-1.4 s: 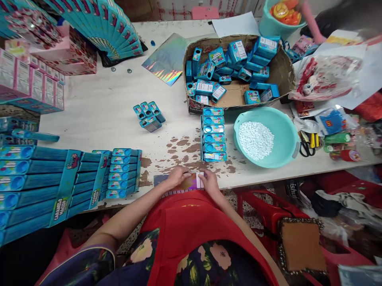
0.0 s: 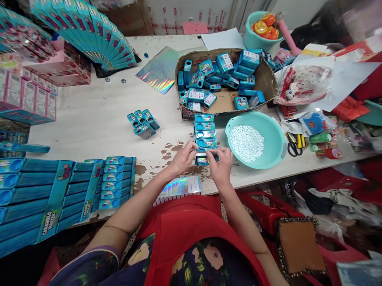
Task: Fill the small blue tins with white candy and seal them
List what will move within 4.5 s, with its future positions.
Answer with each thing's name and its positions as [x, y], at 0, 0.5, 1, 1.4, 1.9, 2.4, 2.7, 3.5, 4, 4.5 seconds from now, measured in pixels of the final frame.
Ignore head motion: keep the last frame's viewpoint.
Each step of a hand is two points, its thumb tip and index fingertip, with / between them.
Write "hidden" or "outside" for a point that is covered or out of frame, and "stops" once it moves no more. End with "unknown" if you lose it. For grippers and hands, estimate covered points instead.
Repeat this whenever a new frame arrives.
small holographic sticker: hidden hidden hidden hidden [188, 189] [198, 157] [201, 142] [206, 141] stops
left hand: [196, 152]/[198, 150] [201, 164]/[196, 151] [181, 181]/[179, 181] [180, 178]/[179, 182] [180, 173]/[182, 175] [193, 156]/[195, 154] [195, 138]/[197, 136] [178, 182]/[176, 181] [176, 178]/[175, 182] [176, 176]/[176, 179]
right hand: [209, 152]/[208, 153] [214, 145]/[218, 144] [194, 180]/[196, 177] [186, 185]/[183, 178] [187, 188]/[189, 190] [204, 154]/[205, 156] [208, 139]/[210, 140] [200, 182]/[203, 182] [182, 184]/[179, 175] [183, 190]/[182, 190]

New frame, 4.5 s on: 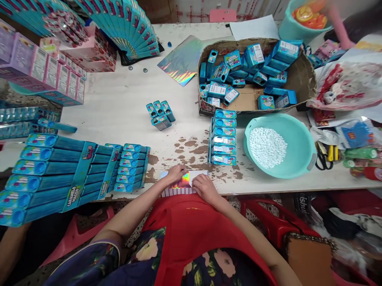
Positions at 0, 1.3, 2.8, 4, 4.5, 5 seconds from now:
holographic sticker sheet: [183, 182] [193, 179] [182, 183] [193, 178] [179, 185] [178, 184]
small holographic sticker: [191, 181] [222, 129] [223, 131] hidden hidden hidden
small holographic sticker: hidden hidden [189, 178] [220, 122] [224, 123] [224, 123]
left hand: [187, 171]/[186, 174] [217, 142]/[213, 130] [186, 163]/[188, 161] [216, 135]/[213, 125] [180, 179]/[177, 175] [176, 174]/[176, 177]
right hand: [193, 187]/[192, 186] [227, 128]/[236, 126] [193, 177]/[194, 179] [226, 118]/[236, 117] [192, 181]/[190, 178] [184, 179]/[181, 174]

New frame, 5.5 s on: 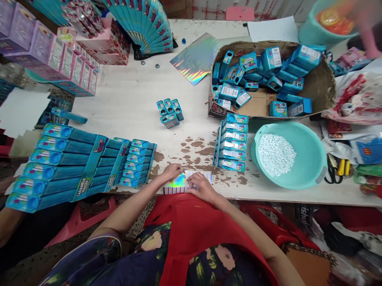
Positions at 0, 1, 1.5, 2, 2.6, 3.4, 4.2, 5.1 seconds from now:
holographic sticker sheet: [184, 182] [196, 180] [196, 180] [196, 180] [185, 179] [193, 187] [196, 186] [197, 186]
row of six blue tins: [234, 142] [234, 142] [234, 143] [211, 144] [195, 133] stops
left hand: [182, 171]/[182, 173] [224, 114]/[228, 111] [228, 125]/[226, 119] [202, 134]/[208, 129] [183, 172]/[179, 171] [186, 178]/[187, 180] [190, 175]/[191, 177] [192, 175]/[191, 177]
right hand: [185, 191]/[190, 189] [239, 114]/[241, 116] [243, 117]/[247, 115] unknown

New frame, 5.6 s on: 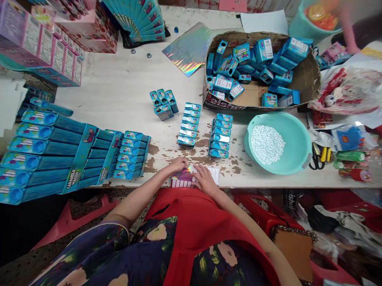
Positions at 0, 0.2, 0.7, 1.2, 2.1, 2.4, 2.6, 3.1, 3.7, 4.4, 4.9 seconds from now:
small holographic sticker: hidden [191, 176] [208, 160] [214, 157] [215, 154] [215, 153] [215, 153] hidden hidden hidden hidden
left hand: [188, 166]/[188, 168] [188, 161]/[190, 162] [206, 162]/[205, 162] [212, 154]/[212, 155] [207, 153]/[207, 149] [216, 158]/[211, 149] [212, 161]/[208, 152] [184, 175]/[183, 173] [184, 166]/[180, 169] [186, 168]/[186, 169] [185, 165]/[182, 168]
right hand: [192, 183]/[191, 174] [195, 172]/[194, 174] [213, 158]/[213, 159] [221, 158]/[222, 155] [225, 153]/[233, 152] [222, 151]/[227, 153] [227, 151]/[227, 154] [203, 169]/[203, 167] [189, 174]/[185, 166] [191, 172]/[190, 167] [189, 174]/[183, 168]

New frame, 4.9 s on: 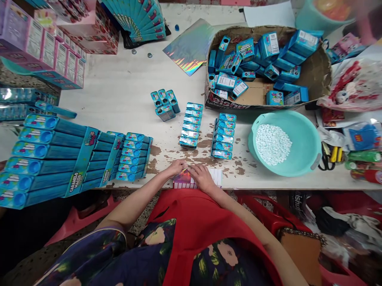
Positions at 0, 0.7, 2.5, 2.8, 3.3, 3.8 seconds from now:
holographic sticker sheet: [195, 179] [195, 180] [202, 177] [202, 177] [194, 178] [195, 179]
left hand: [188, 166]/[185, 170] [188, 169]/[188, 171] [213, 146]/[213, 142] [218, 155]/[215, 145] [184, 172]/[183, 171] [183, 167]/[182, 170]
right hand: [192, 176]/[186, 170] [191, 171]/[189, 168] [228, 145]/[230, 146] [228, 144]/[233, 146] [214, 166]/[217, 162] [188, 172]/[185, 167]

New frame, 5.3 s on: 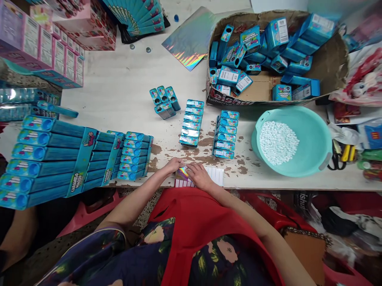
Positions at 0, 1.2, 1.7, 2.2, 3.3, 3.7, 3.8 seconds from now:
small holographic sticker: hidden hidden hidden hidden hidden [182, 175] [187, 167]
left hand: [185, 165]/[183, 167] [218, 136]/[220, 134] [215, 137]/[215, 135] [214, 148]/[212, 144] [183, 165]/[179, 167] [182, 161]/[181, 164] [187, 160]/[188, 162]
right hand: [188, 176]/[185, 171] [231, 136]/[229, 138] [232, 135]/[238, 134] [237, 136]/[238, 135] [184, 174]/[181, 173] [185, 173]/[186, 175] [192, 167]/[194, 169]

